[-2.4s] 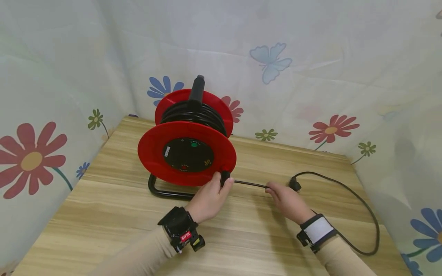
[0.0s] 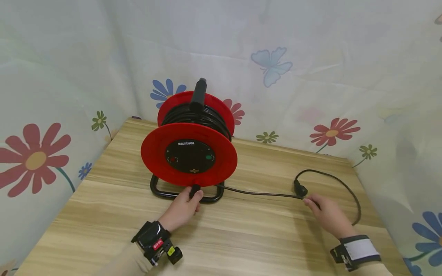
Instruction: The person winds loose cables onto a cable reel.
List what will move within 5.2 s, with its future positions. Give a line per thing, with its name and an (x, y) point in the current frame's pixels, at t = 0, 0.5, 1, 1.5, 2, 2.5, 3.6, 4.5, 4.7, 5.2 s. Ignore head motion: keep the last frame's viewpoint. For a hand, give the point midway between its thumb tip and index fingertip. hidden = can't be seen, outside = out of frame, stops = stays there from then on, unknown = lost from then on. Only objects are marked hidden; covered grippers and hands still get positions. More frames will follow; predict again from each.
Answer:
black power cable with plug: (304, 199) (293, 198) (284, 198) (270, 196) (258, 193) (248, 192) (300, 221) (299, 206) (315, 201) (310, 201)
left hand: (205, 194) (193, 193) (181, 188) (165, 177) (156, 167) (155, 156) (179, 145) (183, 146) stops
right hand: (306, 201) (292, 201) (282, 198) (268, 197) (256, 194) (244, 192) (223, 189) (299, 207) (313, 203) (308, 202)

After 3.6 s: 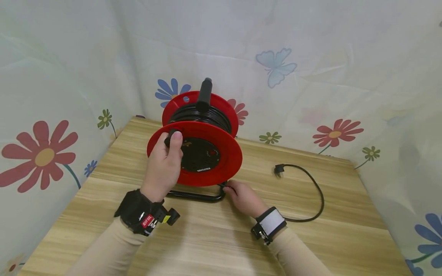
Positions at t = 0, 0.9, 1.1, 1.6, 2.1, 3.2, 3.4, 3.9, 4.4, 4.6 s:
black power cable with plug: (304, 220) (303, 206) (318, 201) (314, 201) (309, 202) (298, 201) (295, 201) (289, 200) (282, 198) (280, 197)
left hand: (185, 142) (189, 143) (188, 143) (190, 143) (201, 142) (218, 146) (221, 147) (228, 153) (235, 159) (237, 161)
right hand: (227, 188) (302, 207) (316, 203) (311, 202) (306, 202) (295, 202) (293, 202) (287, 201) (279, 199) (278, 199)

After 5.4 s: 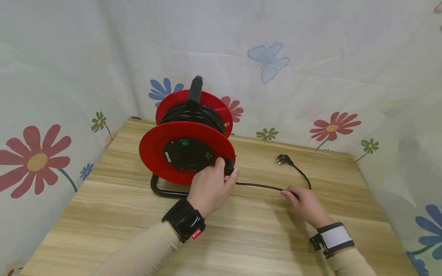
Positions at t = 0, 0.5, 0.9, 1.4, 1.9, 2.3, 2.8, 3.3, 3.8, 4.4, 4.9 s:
black power cable with plug: (286, 191) (277, 190) (271, 190) (271, 190) (286, 182) (292, 185) (292, 183) (285, 187) (273, 187) (267, 188) (261, 186)
left hand: (233, 172) (228, 184) (223, 187) (220, 188) (214, 190) (212, 191) (205, 192) (195, 194) (182, 191) (170, 184) (162, 177)
right hand: (282, 193) (274, 192) (267, 191) (267, 191) (301, 187) (322, 191) (321, 190) (308, 194) (293, 194) (283, 195) (273, 192)

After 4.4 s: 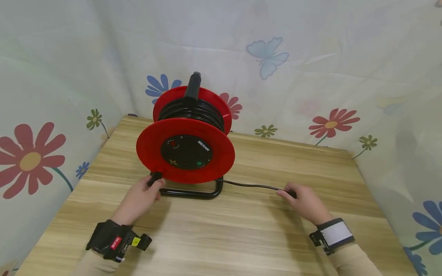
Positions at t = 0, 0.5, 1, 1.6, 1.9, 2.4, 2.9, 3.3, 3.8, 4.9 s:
black power cable with plug: (267, 186) (260, 184) (255, 184) (248, 184) (246, 184) (240, 184) (235, 186) (232, 186) (228, 184) (226, 178)
left hand: (169, 183) (160, 176) (154, 168) (149, 159) (150, 156) (159, 148) (167, 144) (174, 143) (185, 142) (209, 145)
right hand: (283, 193) (272, 189) (263, 188) (253, 188) (249, 188) (240, 187) (234, 188) (230, 187) (226, 185) (218, 172)

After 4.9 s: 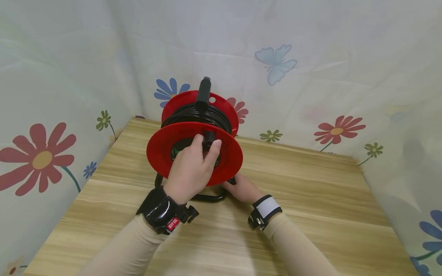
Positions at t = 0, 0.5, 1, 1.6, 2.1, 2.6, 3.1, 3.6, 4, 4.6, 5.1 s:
black power cable with plug: (231, 181) (229, 183) (227, 185) hidden hidden hidden hidden hidden hidden hidden (158, 126)
left hand: (218, 148) (223, 151) (228, 153) (237, 162) (241, 169) (240, 175) (236, 184) (228, 188) (221, 191) (206, 193) (193, 193)
right hand: (224, 175) (220, 177) (224, 181) (225, 177) (227, 179) stops

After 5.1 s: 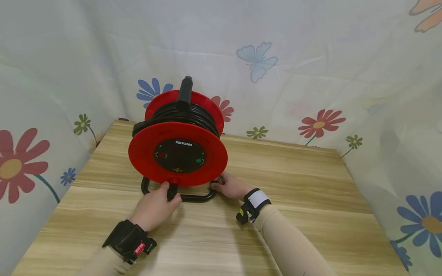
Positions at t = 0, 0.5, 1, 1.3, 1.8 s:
black power cable with plug: (140, 126) (145, 121) (156, 116) (160, 114) hidden
left hand: (180, 193) (171, 190) (162, 187) (159, 186) unknown

